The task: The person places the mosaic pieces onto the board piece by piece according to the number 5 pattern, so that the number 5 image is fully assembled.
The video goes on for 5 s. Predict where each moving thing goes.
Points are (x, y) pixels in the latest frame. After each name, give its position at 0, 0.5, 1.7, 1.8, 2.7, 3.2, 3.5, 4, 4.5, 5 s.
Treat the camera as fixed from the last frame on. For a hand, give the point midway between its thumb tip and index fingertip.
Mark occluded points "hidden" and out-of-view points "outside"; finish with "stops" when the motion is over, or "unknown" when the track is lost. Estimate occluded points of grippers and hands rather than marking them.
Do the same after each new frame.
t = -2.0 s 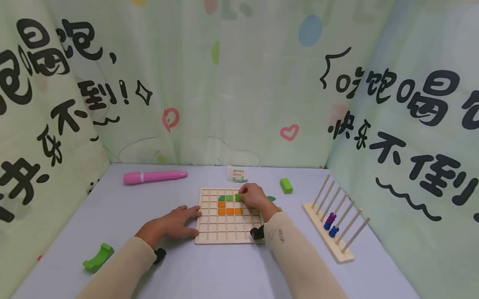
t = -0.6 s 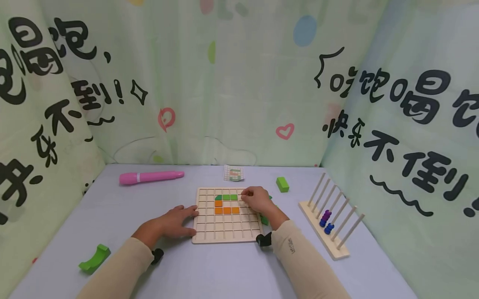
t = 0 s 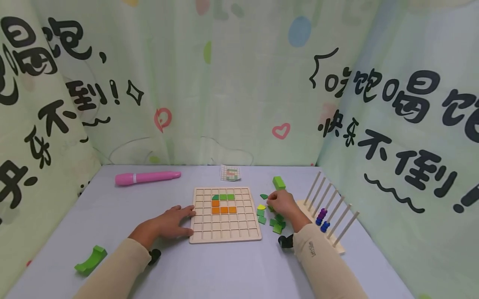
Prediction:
light green square tile: (272, 209) (271, 210) (251, 198) (247, 198) (238, 197) stops
right hand: (274, 199) (276, 206) (258, 196) (255, 195) (245, 192) (244, 193) (251, 192) (266, 205) (264, 207) (263, 202)

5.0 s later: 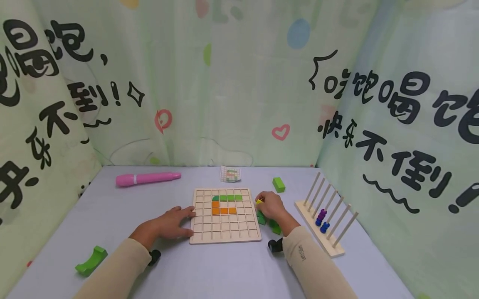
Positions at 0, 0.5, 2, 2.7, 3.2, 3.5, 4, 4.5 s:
yellow quarter-circle tile: (259, 202) (262, 200) (239, 210) stops
green square tile: (260, 214) (260, 214) (260, 214) (260, 214) (260, 214) (259, 213) (252, 210) (241, 216)
right hand: (263, 202) (264, 198) (245, 207) (265, 202) (266, 212) (266, 212) (260, 207) (250, 212)

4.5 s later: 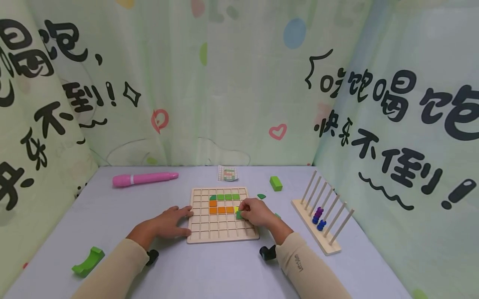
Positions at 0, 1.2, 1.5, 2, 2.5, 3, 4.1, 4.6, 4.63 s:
green square tile: (259, 220) (259, 220) (259, 220) (259, 220) (259, 218) (259, 217) (241, 223) stops
right hand: (247, 211) (254, 207) (263, 210) (265, 215) (264, 218) (266, 214) (247, 219) stops

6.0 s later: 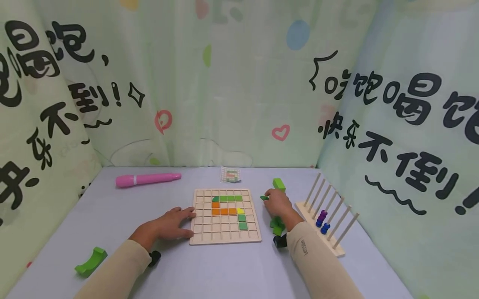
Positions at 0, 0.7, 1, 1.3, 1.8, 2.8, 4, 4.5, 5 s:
dark green quarter-circle tile: (264, 198) (264, 197) (266, 198) (265, 204) (259, 210) (243, 234) stops
right hand: (271, 197) (269, 197) (271, 200) (271, 203) (266, 209) (251, 231) (273, 217) (286, 217) (285, 217)

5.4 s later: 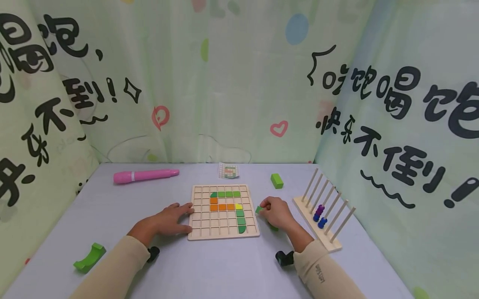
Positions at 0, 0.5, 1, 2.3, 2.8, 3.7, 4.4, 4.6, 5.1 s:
green square tile: (259, 209) (234, 228) stops
green square tile: (271, 219) (271, 219) (271, 219) hidden (270, 218) (247, 219) (225, 228) stops
right hand: (266, 208) (243, 224) (241, 226) (269, 214) (275, 217) (254, 215) (233, 225) stops

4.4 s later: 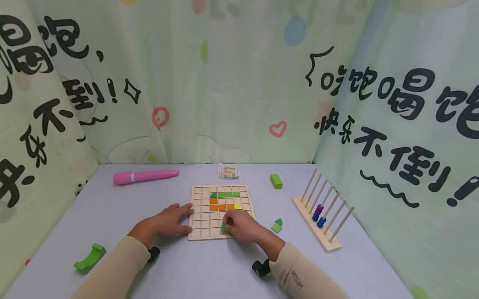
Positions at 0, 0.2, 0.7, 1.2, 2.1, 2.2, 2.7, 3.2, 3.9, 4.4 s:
dark green quarter-circle tile: (278, 222) (278, 222) (278, 222) (278, 222) (278, 222) (278, 222) (281, 224) (259, 221) (216, 227) (214, 230)
right hand: (232, 225) (231, 226) (230, 227) (233, 222) (283, 222) (283, 222) (287, 224) (267, 220) (225, 226) (221, 228)

